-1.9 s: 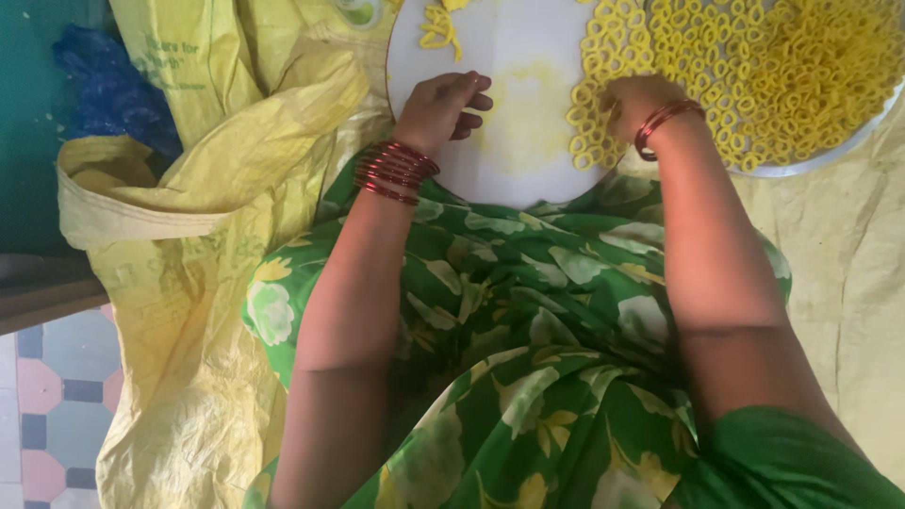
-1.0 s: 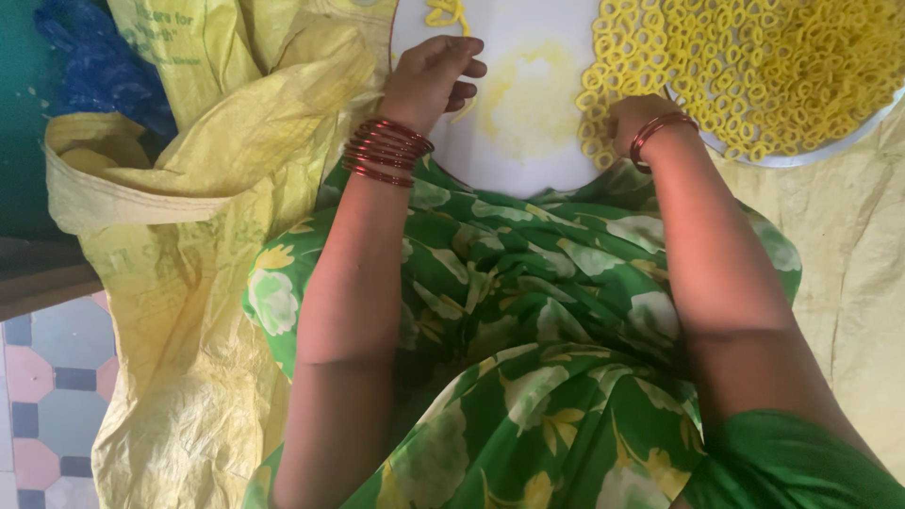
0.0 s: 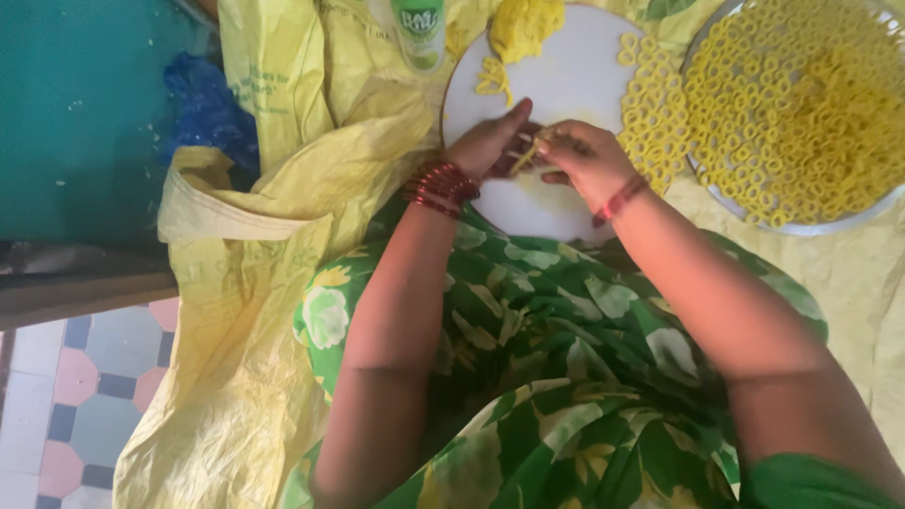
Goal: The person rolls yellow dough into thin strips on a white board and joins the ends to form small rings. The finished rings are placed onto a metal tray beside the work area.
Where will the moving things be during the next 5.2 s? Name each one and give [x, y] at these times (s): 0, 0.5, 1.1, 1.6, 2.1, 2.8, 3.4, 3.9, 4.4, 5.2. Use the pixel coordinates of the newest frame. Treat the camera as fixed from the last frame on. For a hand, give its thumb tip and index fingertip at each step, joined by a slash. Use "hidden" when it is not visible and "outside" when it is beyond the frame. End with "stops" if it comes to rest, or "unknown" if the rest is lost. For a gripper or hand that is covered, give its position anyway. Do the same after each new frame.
yellow dough strip (ring piece): [526, 156] [562, 133] [567, 130] [566, 146] stops
left hand: [524, 107]/[541, 137] [530, 141]/[532, 118] [530, 137]/[535, 125] [541, 135]/[547, 126] [549, 154]/[558, 136] [544, 156]/[543, 143] [541, 149]/[548, 143] [545, 156]/[546, 152] [540, 144]/[548, 148] [537, 139]/[545, 146]
right hand: [548, 149]/[546, 141] [587, 138]/[588, 138] [595, 134]/[592, 138] [581, 138]/[581, 142] [571, 148]/[573, 145] [563, 158]/[568, 130] [567, 153]/[582, 117] [569, 154]/[576, 118] [572, 149]/[584, 112] [577, 142]/[578, 115]

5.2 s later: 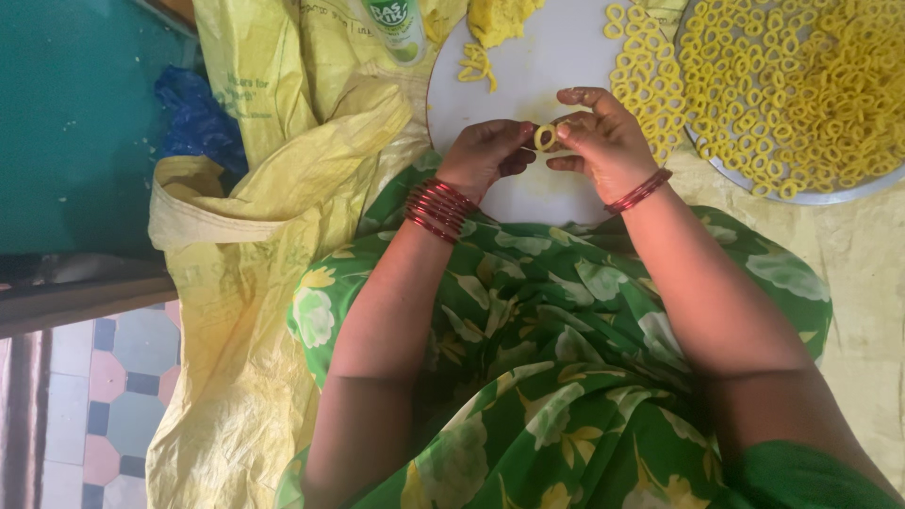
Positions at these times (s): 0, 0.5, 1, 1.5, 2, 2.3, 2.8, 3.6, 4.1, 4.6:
yellow dough strip (ring piece): [546, 137] [652, 76] [617, 137] [612, 138] hidden hidden hidden hidden hidden hidden
small yellow dough piece: hidden hidden hidden hidden hidden hidden hidden [565, 50] [558, 117] [558, 127]
left hand: [523, 128]/[534, 134] [512, 117]/[522, 122] [506, 111]/[517, 112] [501, 109]/[514, 109] [475, 91]/[487, 85] [420, 47]/[428, 47] [385, 43]/[405, 47] [384, 42]/[410, 51] [400, 45]/[426, 55] [402, 46]/[426, 58]
right hand: [563, 129]/[564, 100] [662, 88]/[673, 72] [625, 147]/[622, 137] [617, 145]/[619, 142] [632, 127]/[632, 122] [593, 113]/[586, 109] [563, 31]/[542, 3] [583, 55]/[569, 41] [576, 136]/[563, 107] [601, 146]/[581, 131]

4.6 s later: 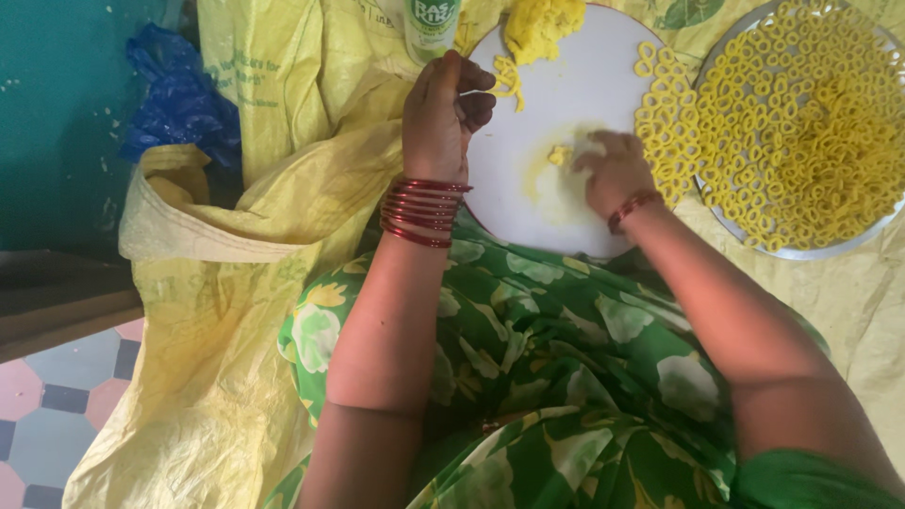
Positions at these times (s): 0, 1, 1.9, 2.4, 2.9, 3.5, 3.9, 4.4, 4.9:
small yellow dough piece: [559, 156] hidden hidden [584, 135] [579, 134] [553, 153] stops
right hand: [598, 181]/[579, 164] [508, 248]/[509, 195] [546, 174]/[576, 123] [563, 164]/[591, 113] [553, 165]/[582, 118] [576, 141]/[572, 140] [582, 156]/[577, 146] [598, 177]/[605, 162] [599, 183]/[606, 168]

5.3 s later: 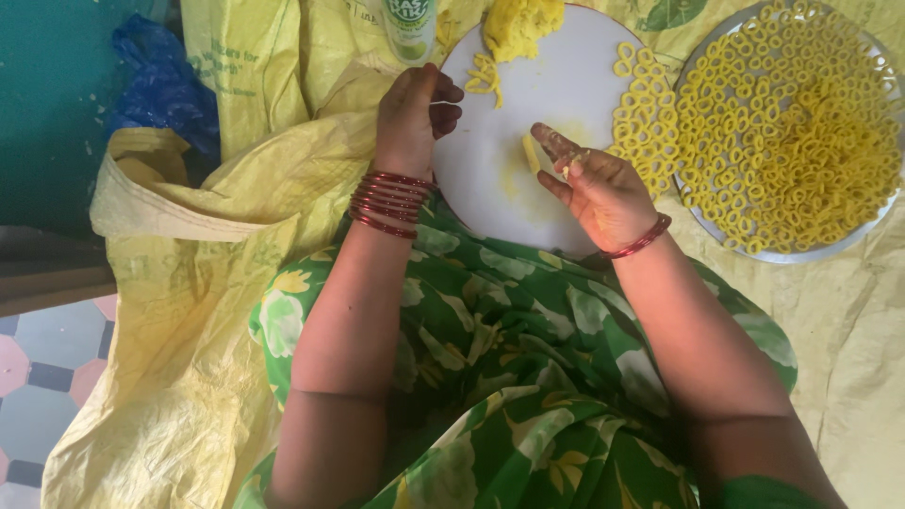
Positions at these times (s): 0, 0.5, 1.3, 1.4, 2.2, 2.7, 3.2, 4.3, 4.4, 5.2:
small yellow dough piece: [532, 153] [532, 153] [545, 147] [544, 146] hidden hidden [561, 143] [514, 161] [515, 168] [524, 153]
left hand: [426, 69]/[443, 86] [428, 67]/[444, 86] [428, 63]/[446, 78] [428, 62]/[447, 79] [434, 62]/[452, 77] [435, 61]/[452, 80] [435, 63]/[452, 79] [455, 67]/[467, 76] [476, 77]/[479, 73] [461, 63]/[466, 69]
right hand: [575, 165]/[569, 172] [595, 143]/[569, 142] [530, 169]/[562, 126] [538, 163]/[569, 114] [483, 216]/[496, 161] [519, 179]/[545, 124] [547, 155]/[579, 107] [502, 181]/[520, 136] [534, 150]/[553, 103] [523, 166]/[547, 111]

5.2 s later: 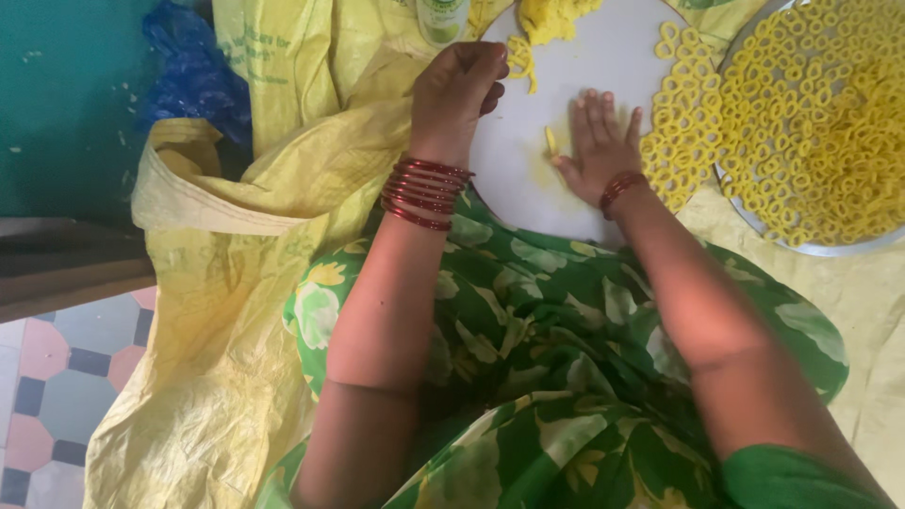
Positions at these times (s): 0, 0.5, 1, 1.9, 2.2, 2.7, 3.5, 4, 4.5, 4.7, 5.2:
small yellow dough piece: [552, 143] [557, 145] [562, 141] [571, 132] [573, 130] [576, 125] [527, 160] [554, 146] [544, 138] [564, 131] [565, 129]
right hand: [550, 156]/[578, 98] [541, 166]/[565, 110] [507, 201]/[516, 144] [559, 156]/[584, 101] [533, 164]/[559, 102] [562, 144]/[596, 89] [559, 164]/[587, 119] [558, 177]/[586, 126] [534, 191]/[562, 144] [559, 167]/[592, 117] [554, 177]/[591, 135]

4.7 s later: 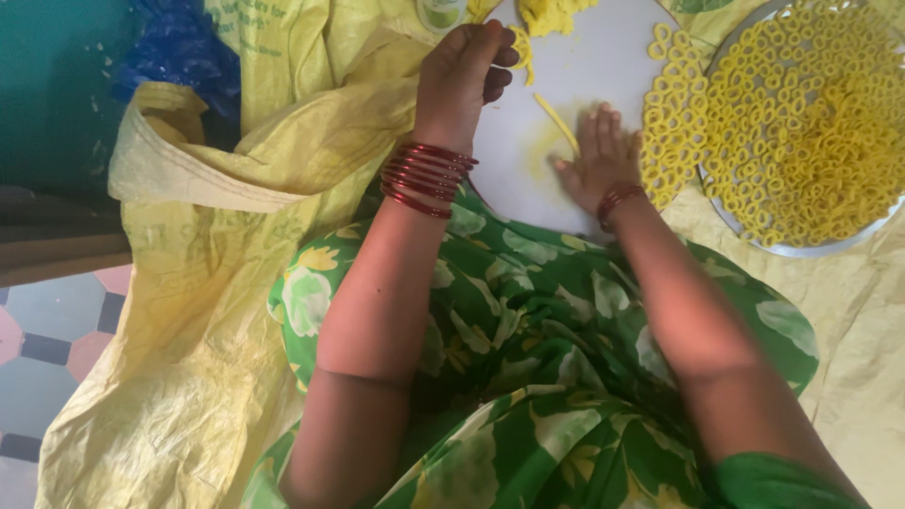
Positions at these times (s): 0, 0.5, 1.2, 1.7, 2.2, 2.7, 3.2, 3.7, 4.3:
small yellow dough piece: [559, 124] [560, 123] [529, 135] [583, 128] [529, 129] [538, 114] [525, 137] [535, 134] hidden
right hand: [554, 160]/[588, 112] [548, 170]/[585, 130] [508, 203]/[532, 152] [618, 109]/[648, 69] [511, 196]/[522, 141] [513, 183]/[532, 128] [517, 155]/[541, 100] [540, 153]/[555, 100] [491, 193]/[491, 136]

